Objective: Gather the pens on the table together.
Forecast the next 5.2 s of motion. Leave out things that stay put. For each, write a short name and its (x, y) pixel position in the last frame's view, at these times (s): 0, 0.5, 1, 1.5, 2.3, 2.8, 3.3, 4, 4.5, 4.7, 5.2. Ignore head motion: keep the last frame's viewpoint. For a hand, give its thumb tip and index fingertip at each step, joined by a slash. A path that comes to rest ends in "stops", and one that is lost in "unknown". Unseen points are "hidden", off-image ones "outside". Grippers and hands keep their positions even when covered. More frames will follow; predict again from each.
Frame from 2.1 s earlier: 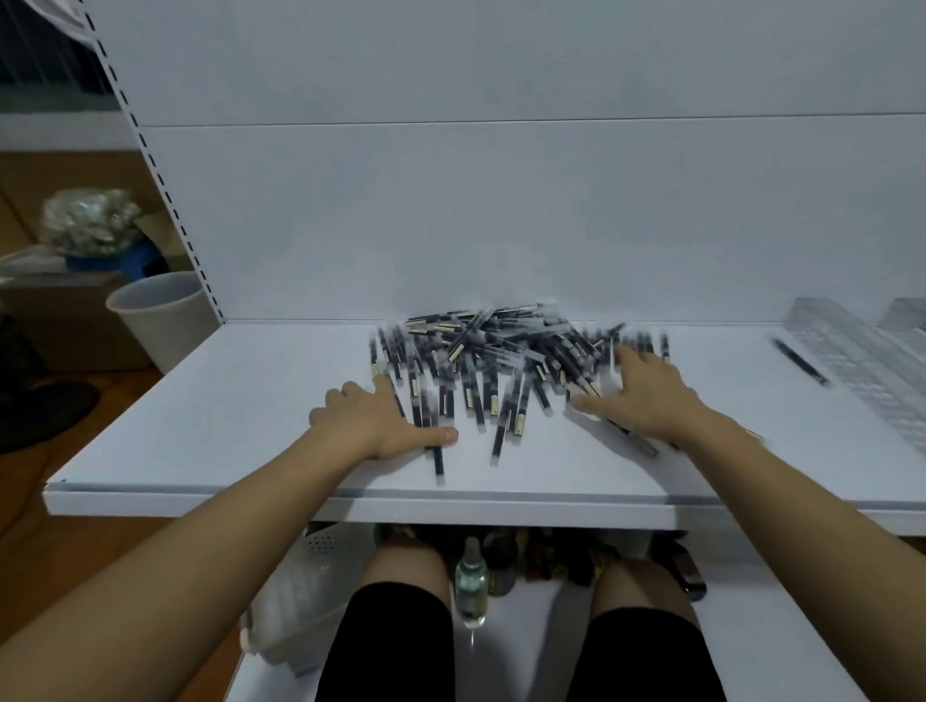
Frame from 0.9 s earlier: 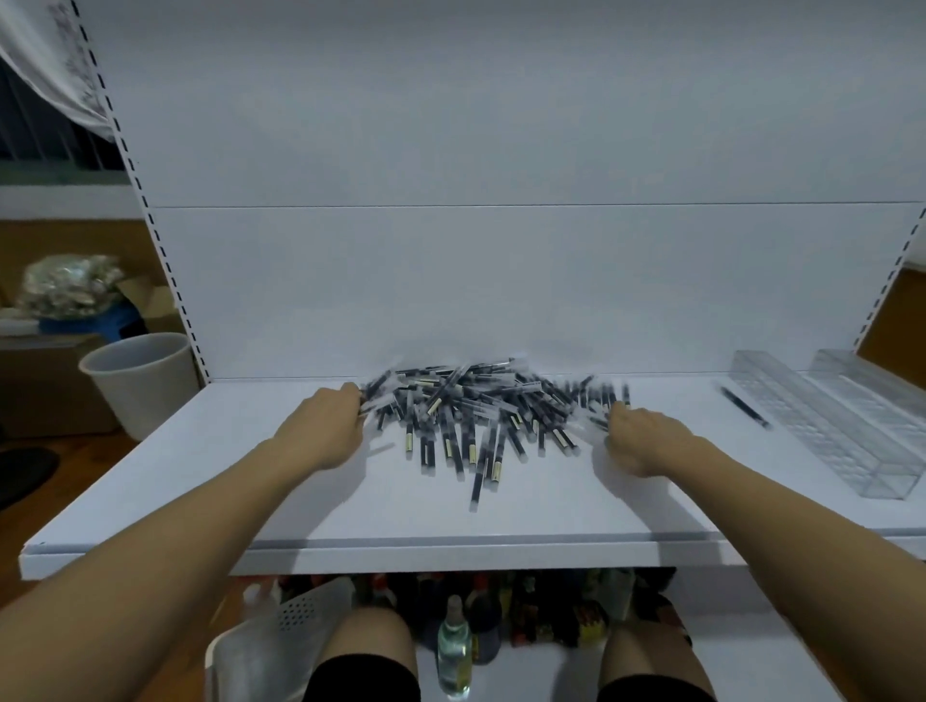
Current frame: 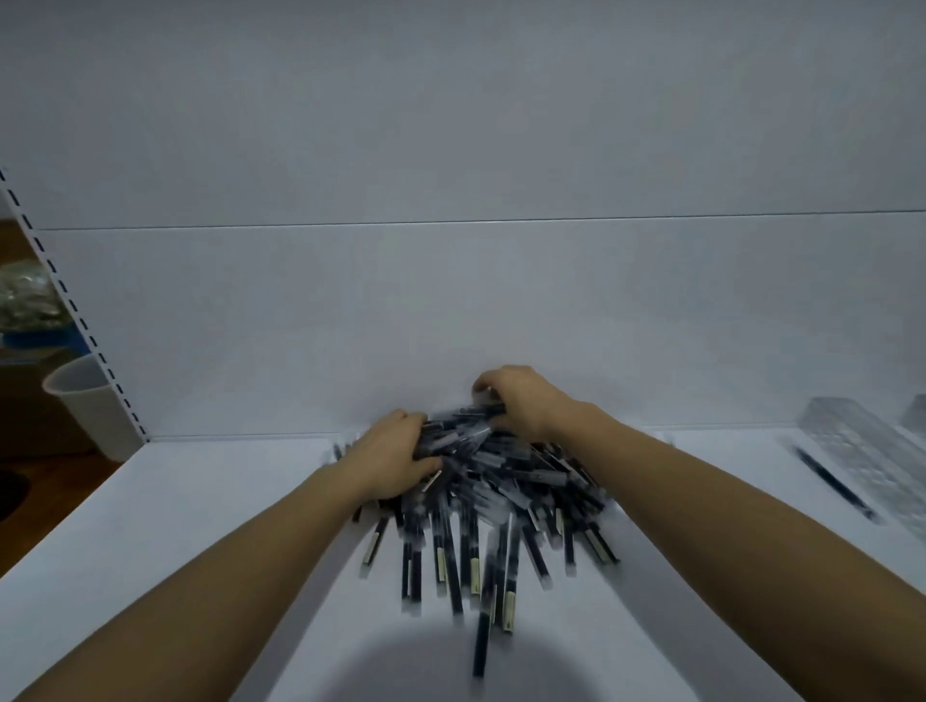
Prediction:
pile of black pens: (477, 485) (479, 481) (479, 481) (479, 481) (479, 481) (475, 488) (467, 487) (456, 500) (458, 490) stops
black pen: (835, 483) (835, 483) (772, 469) hidden hidden hidden hidden hidden hidden hidden hidden
small bunch of black pens: (643, 477) (643, 477) (643, 477) (625, 469) (625, 454) (442, 416) hidden hidden hidden hidden hidden
small bunch of black pens: (496, 586) (496, 586) (496, 586) (496, 586) (496, 586) (496, 586) (496, 586) (486, 605) (499, 605) (498, 598) (469, 571)
left hand: (442, 460)/(427, 428) (528, 466)/(508, 414) (533, 471)/(516, 415) (464, 476)/(459, 434) (460, 476)/(454, 433) (375, 445)/(364, 416) (409, 453)/(392, 406) (422, 514)/(429, 457) (398, 501)/(410, 473) (399, 505)/(411, 472) (398, 507)/(402, 468)
right hand: (491, 423)/(481, 390) (640, 437)/(641, 416) (771, 484)/(781, 473) (598, 450)/(643, 442) (618, 458)/(628, 437) (465, 427)/(449, 393) (456, 454)/(451, 394) (497, 612)/(453, 606) (481, 574)/(469, 586) (477, 589)/(475, 582) (469, 555)/(442, 554)

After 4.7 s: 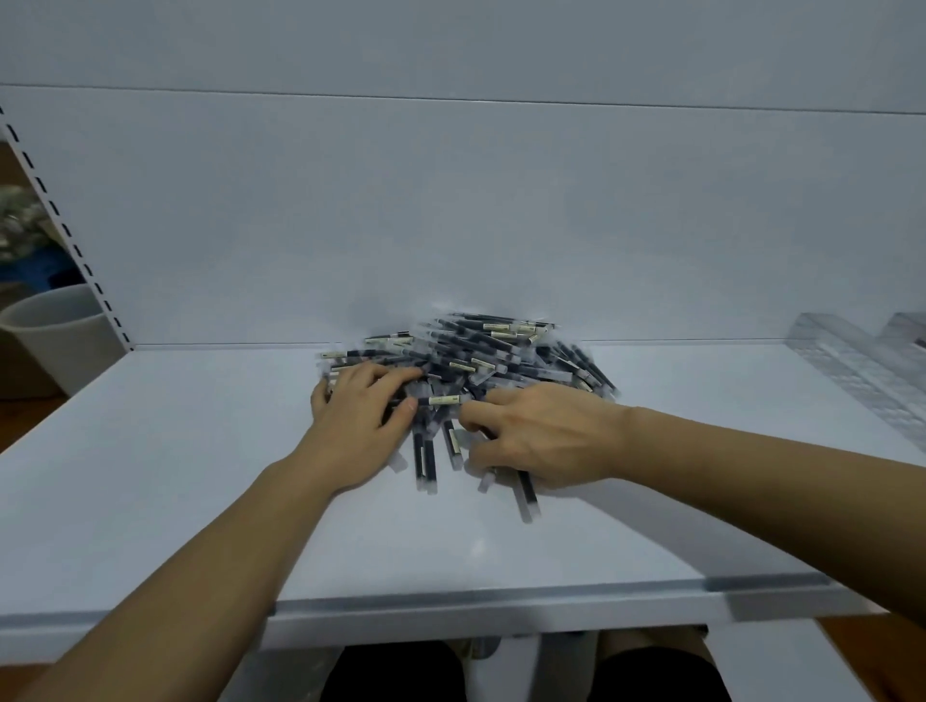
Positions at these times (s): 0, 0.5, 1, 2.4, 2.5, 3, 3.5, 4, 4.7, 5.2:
small bunch of black pens: (511, 475) (487, 441) (552, 274) hidden hidden hidden hidden hidden hidden hidden
black pen: hidden hidden hidden (304, 344) (304, 344) (304, 344) (304, 344) (330, 349) (282, 357) (336, 392)
black pen: hidden hidden hidden hidden hidden hidden hidden (391, 434) (391, 434) (428, 458)
left hand: (411, 393)/(420, 367) (408, 396)/(410, 362) (387, 387)/(399, 361) (433, 380)/(381, 339) (451, 381)/(398, 335) (449, 357)/(410, 336) (375, 346)/(365, 314) (311, 362)/(322, 344) (274, 358)/(281, 351) (423, 443)/(443, 433)
right hand: (492, 463)/(489, 461) (489, 424)/(462, 423) (553, 249)/(554, 257) (543, 349)/(549, 331) (533, 350)/(545, 326) (570, 342)/(565, 327) (571, 375)/(547, 344) (559, 370)/(533, 350) (554, 366)/(537, 348) (553, 361)/(537, 350)

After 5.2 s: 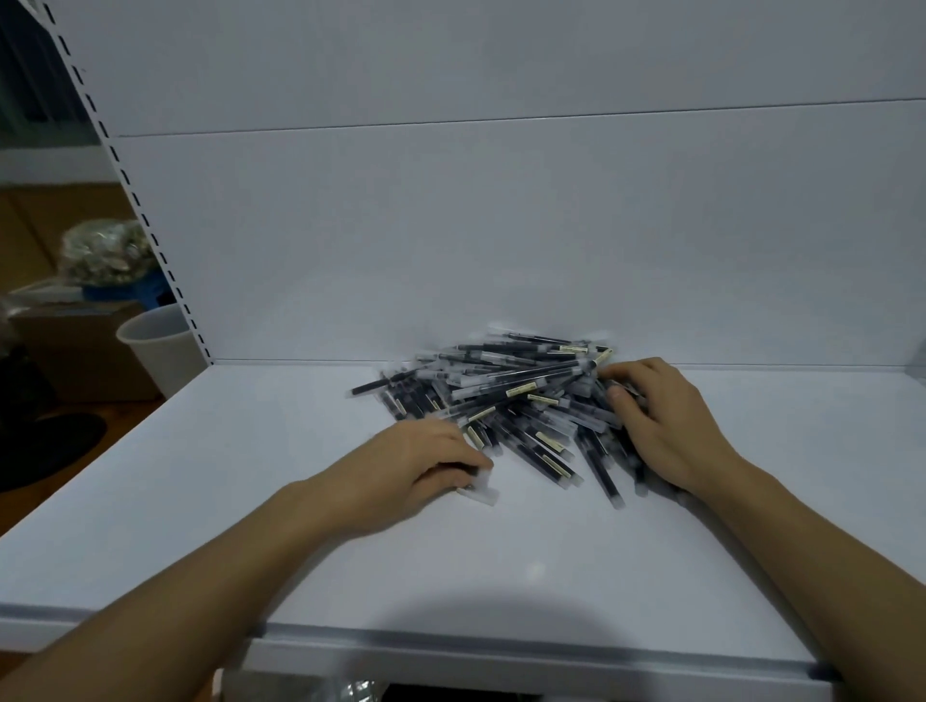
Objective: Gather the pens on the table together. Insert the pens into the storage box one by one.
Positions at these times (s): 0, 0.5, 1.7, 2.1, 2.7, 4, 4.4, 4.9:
clear plastic storage box: (917, 362) (917, 362) (917, 362) (917, 362) (917, 362) outside outside outside
black pen: (385, 414) (458, 470) (476, 299) (524, 277) (479, 318) hidden hidden hidden
black pen: (475, 488) (471, 484) (476, 331) (533, 349) (466, 364) hidden hidden hidden
handful of black pens: hidden hidden hidden hidden hidden (732, 369) (728, 357) (675, 339)
left hand: (471, 470)/(492, 461) (457, 476)/(463, 472) (457, 309)/(466, 304) (508, 370)/(520, 363) (458, 309)/(481, 298) (759, 367)/(748, 385) (786, 345)/(764, 371) (714, 310)/(712, 322)
right hand: (614, 387)/(596, 375) (613, 387)/(596, 378) (534, 350)/(535, 343) (568, 325)/(570, 319) (508, 365)/(510, 366) outside outside (895, 422)/(901, 337)

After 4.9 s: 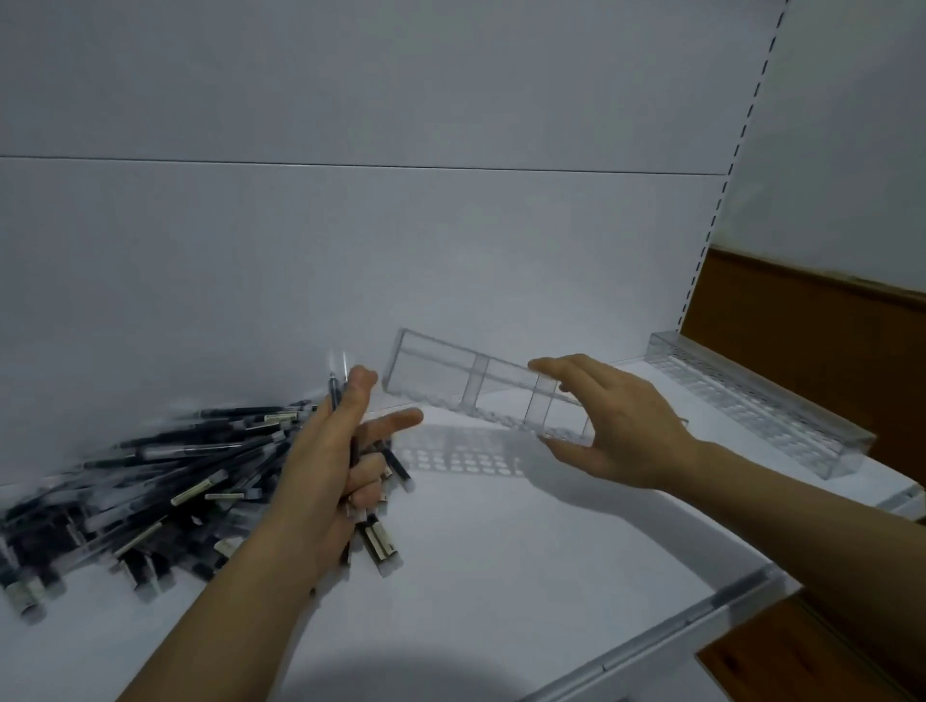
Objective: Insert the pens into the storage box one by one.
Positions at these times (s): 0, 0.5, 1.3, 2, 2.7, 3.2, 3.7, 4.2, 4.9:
clear plastic storage box: (528, 398) (493, 393) (523, 399) (519, 430) (520, 417) stops
handful of black pens: (342, 405) (314, 403) (340, 412) (321, 408) (165, 451) outside outside (189, 394) (285, 378)
small bunch of black pens: hidden hidden hidden hidden hidden (148, 459) (149, 410) hidden hidden
left hand: (361, 374)/(386, 377) (363, 385)/(352, 367) (373, 401)/(374, 422) (334, 405)/(356, 406) (178, 458)/(203, 467) (21, 587)/(65, 559) (27, 570)/(60, 532) (263, 357)/(267, 376) (307, 341)/(314, 358)
right hand: (541, 437)/(533, 365) (504, 417)/(477, 364) (538, 424)/(503, 385) (536, 447)/(489, 413) (373, 430)/(352, 399) (172, 512)/(174, 451) (203, 419)/(215, 411) (264, 422)/(213, 374) (465, 335)/(455, 325)

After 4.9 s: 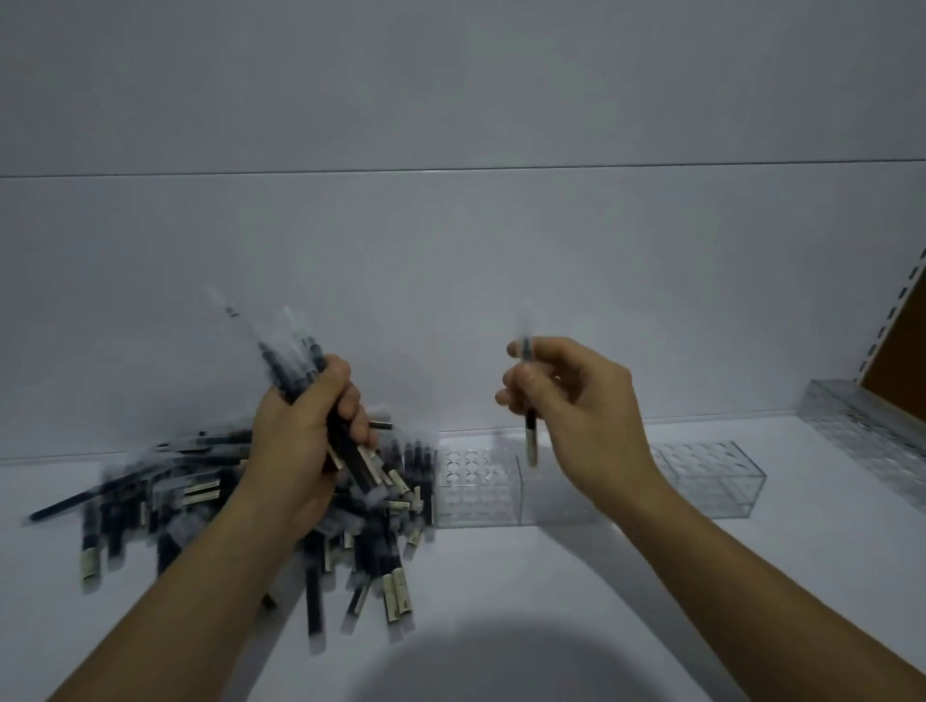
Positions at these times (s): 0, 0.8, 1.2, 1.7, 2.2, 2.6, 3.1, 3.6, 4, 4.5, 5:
handful of black pens: (315, 398) (367, 436) (345, 422) (337, 420) (373, 425) (350, 422) (341, 424) (341, 422) (347, 426) (369, 424) (383, 434)
black pen: (530, 398) (521, 389) (486, 398) (464, 422) (459, 428) stops
black pen: hidden hidden hidden hidden (424, 399) (502, 384) (506, 404) (475, 425) stops
black pen: hidden hidden hidden hidden hidden hidden hidden hidden hidden (421, 427) (487, 417)
left hand: (345, 360)/(347, 379) (398, 428)/(404, 421) (375, 405)/(408, 421) (367, 401)/(380, 396) (405, 417)/(422, 421) (382, 404)/(404, 398) (374, 398)/(391, 410) (374, 397)/(398, 426) (387, 401)/(395, 423) (413, 410)/(417, 428) (419, 411)/(435, 438)
right hand: (523, 369)/(511, 355) (535, 356)/(532, 355) (487, 370)/(482, 346) (454, 414)/(447, 383) (461, 417)/(458, 388) (538, 351)/(524, 358) (533, 372)/(529, 375) (476, 404)/(475, 406) (516, 500)/(507, 444) (510, 390)/(514, 401) (522, 380)/(508, 382)

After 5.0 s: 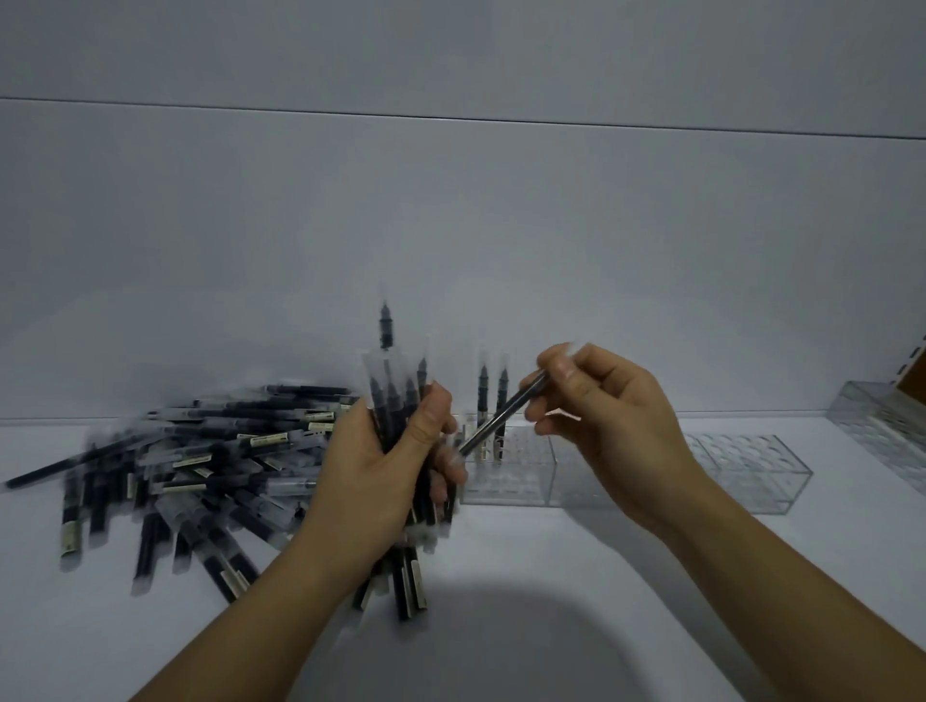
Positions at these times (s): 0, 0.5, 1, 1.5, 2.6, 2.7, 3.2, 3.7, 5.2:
handful of black pens: (398, 417) (365, 403) (359, 402) (374, 408) (381, 415) (381, 410) (382, 400) (386, 402) (359, 403)
black pen: (514, 404) (569, 384) (527, 405) (523, 416) stops
black pen: hidden hidden (415, 373) (430, 386) (596, 355) (606, 359) (561, 388) (548, 397) (537, 426)
black pen: hidden hidden hidden hidden hidden hidden hidden (424, 378) (535, 390)
left hand: (440, 394)/(455, 424) (402, 376)/(419, 395) (393, 373)/(407, 392) (412, 381)/(429, 416) (416, 394)/(431, 395) (424, 416)/(406, 426) (409, 387)/(417, 377) (411, 389)/(430, 405) (378, 370)/(394, 400)
right hand: (556, 365)/(538, 367) (595, 357)/(589, 350) (521, 392)/(519, 375) (548, 491)/(531, 428) (636, 324)/(618, 321) (645, 325)/(629, 326) (579, 356)/(560, 343) (559, 369)/(536, 342) (547, 371)/(548, 358)

